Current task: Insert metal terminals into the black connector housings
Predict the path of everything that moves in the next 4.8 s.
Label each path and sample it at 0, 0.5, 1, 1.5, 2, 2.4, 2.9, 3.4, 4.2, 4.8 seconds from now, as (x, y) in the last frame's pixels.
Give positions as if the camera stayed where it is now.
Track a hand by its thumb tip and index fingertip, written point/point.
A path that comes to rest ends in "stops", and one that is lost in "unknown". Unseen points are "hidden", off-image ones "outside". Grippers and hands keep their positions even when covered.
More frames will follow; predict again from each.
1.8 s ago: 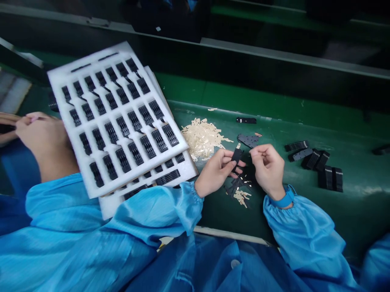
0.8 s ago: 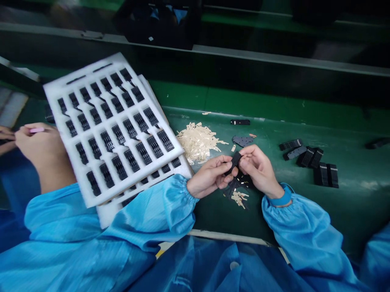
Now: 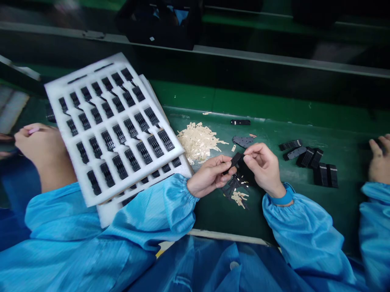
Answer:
flat black connector housing: (241, 143) (241, 143) (241, 143) (241, 143) (241, 143) (245, 144) (240, 161) (224, 151) (226, 157) (225, 159)
left hand: (235, 164)/(233, 164) (235, 164)/(229, 164) (234, 163)/(230, 162) (234, 162)/(230, 164) (231, 160)/(232, 164) (227, 156)/(233, 161) (233, 166)/(237, 163) (222, 152)/(225, 157) (236, 163)/(234, 158) (232, 163)/(225, 168)
right hand: (243, 158)/(245, 153) (243, 153)/(237, 148) (312, 154)/(294, 153) (236, 161)/(232, 156) (235, 159)/(236, 160) (248, 147)/(251, 145) (246, 153)/(245, 153) (245, 156)/(245, 157) (241, 163)/(244, 163) (236, 163)/(238, 166)

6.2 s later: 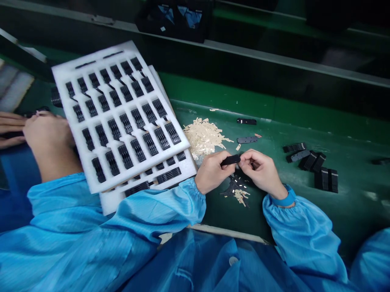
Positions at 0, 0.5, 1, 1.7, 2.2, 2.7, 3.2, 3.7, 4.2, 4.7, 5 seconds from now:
flat black connector housing: (230, 161) (228, 156) (230, 160) (224, 152) (229, 160) (227, 150) (237, 156) stops
small black and gold flexible terminal: (239, 163) (241, 160) (239, 164) (237, 153) (240, 159) (244, 156) stops
left hand: (231, 164)/(229, 168) (237, 159)/(238, 154) (233, 164)/(234, 163) (234, 154)/(231, 155) (234, 161)/(233, 159) (237, 162)/(232, 152) (238, 162)/(237, 159) stops
right hand: (239, 163)/(240, 165) (243, 161)/(245, 163) (240, 161)/(239, 164) (245, 153)/(238, 152) (244, 155)/(243, 168) (242, 157)/(247, 157) (241, 158)/(246, 159) stops

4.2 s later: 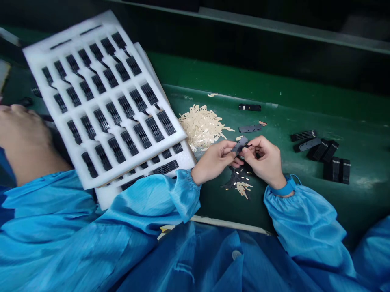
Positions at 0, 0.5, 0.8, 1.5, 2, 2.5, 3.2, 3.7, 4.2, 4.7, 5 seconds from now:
flat black connector housing: (240, 146) (239, 146) (239, 147) (238, 145) (240, 146) (241, 148) (244, 145) (242, 144) (247, 146) (256, 149) (252, 149)
left hand: (240, 154)/(242, 149) (238, 154)/(243, 150) (238, 155)/(241, 150) (238, 153)/(238, 149) (238, 155)/(239, 151) (240, 157)/(239, 153) (233, 153)/(240, 146) (239, 150)/(239, 149) (243, 152)/(243, 153) (242, 150)/(239, 158) (240, 148)/(239, 157)
right hand: (243, 150)/(247, 150) (243, 151)/(247, 151) (244, 150)/(248, 152) (254, 143)/(257, 144) (245, 149)/(249, 150) (246, 149)/(250, 150) (246, 146)/(251, 146) (251, 143)/(253, 145) (248, 145)/(249, 146) (246, 152)/(248, 149) (252, 145)/(252, 147)

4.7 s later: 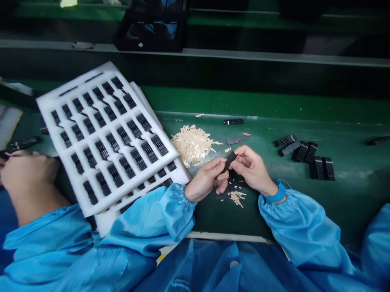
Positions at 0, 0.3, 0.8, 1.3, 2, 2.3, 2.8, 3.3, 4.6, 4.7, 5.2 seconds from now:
flat black connector housing: (230, 161) (228, 161) (232, 162) (228, 159) (224, 170) (221, 170) (260, 112) stops
flat black connector housing: (236, 140) (236, 140) (236, 140) (236, 140) (236, 140) (236, 140) (236, 140) (230, 155) (217, 158) stops
left hand: (228, 162)/(228, 169) (227, 160)/(228, 168) (228, 161)/(229, 169) (228, 159)/(227, 168) (230, 164)/(230, 171) (228, 160)/(229, 166) (222, 156)/(230, 164) (227, 160)/(228, 154) (226, 161)/(220, 167) stops
right hand: (231, 162)/(234, 160) (236, 156)/(237, 157) (236, 154)/(239, 157) (236, 150)/(239, 152) (239, 153)/(230, 165) (225, 163)/(225, 159) (242, 145)/(241, 142) (238, 156)/(230, 155) (231, 165)/(228, 163) (230, 162)/(228, 154) (227, 163)/(228, 165)

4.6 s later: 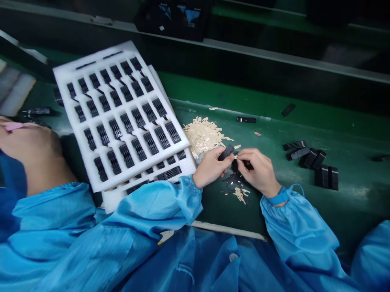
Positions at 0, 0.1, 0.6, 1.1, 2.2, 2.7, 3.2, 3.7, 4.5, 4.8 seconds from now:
flat black connector housing: (226, 153) (226, 153) (226, 153) (218, 148) (214, 146) (224, 148) (231, 158) (228, 152) (236, 155) (236, 154)
small black and gold flexible terminal: (236, 161) (238, 156) (235, 160) (243, 150) (226, 142) (236, 149) (239, 158) (244, 151) stops
left hand: (236, 157)/(229, 162) (234, 157)/(228, 161) (233, 156)/(227, 162) (227, 147)/(222, 156) (226, 144)/(222, 147) (233, 148)/(231, 151) (235, 161)/(233, 159) (237, 160)/(234, 152) (239, 161)/(240, 155) (239, 161)/(241, 155)
right hand: (239, 161)/(238, 159) (240, 158)/(239, 150) (237, 159)/(237, 161) (247, 152)/(247, 156) (244, 151)/(242, 154) (250, 146)/(243, 151) (243, 154)/(242, 164) (246, 152)/(249, 154) (240, 155)/(243, 158) (240, 155)/(243, 158)

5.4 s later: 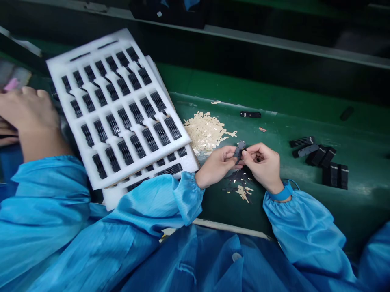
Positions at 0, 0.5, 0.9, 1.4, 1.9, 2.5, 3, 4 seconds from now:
left hand: (243, 158)/(243, 153) (243, 156)/(240, 155) (241, 150)/(235, 152) (238, 158)/(235, 155) (240, 159)/(235, 157) (238, 161)/(239, 157) (246, 156)/(239, 154) (244, 156)/(240, 155)
right hand: (243, 152)/(246, 156) (245, 155)/(244, 146) (252, 152)/(248, 147) (243, 156)/(244, 159) (244, 156)/(246, 159) (245, 155)/(247, 156) (252, 148)/(252, 152) (249, 153)/(250, 151)

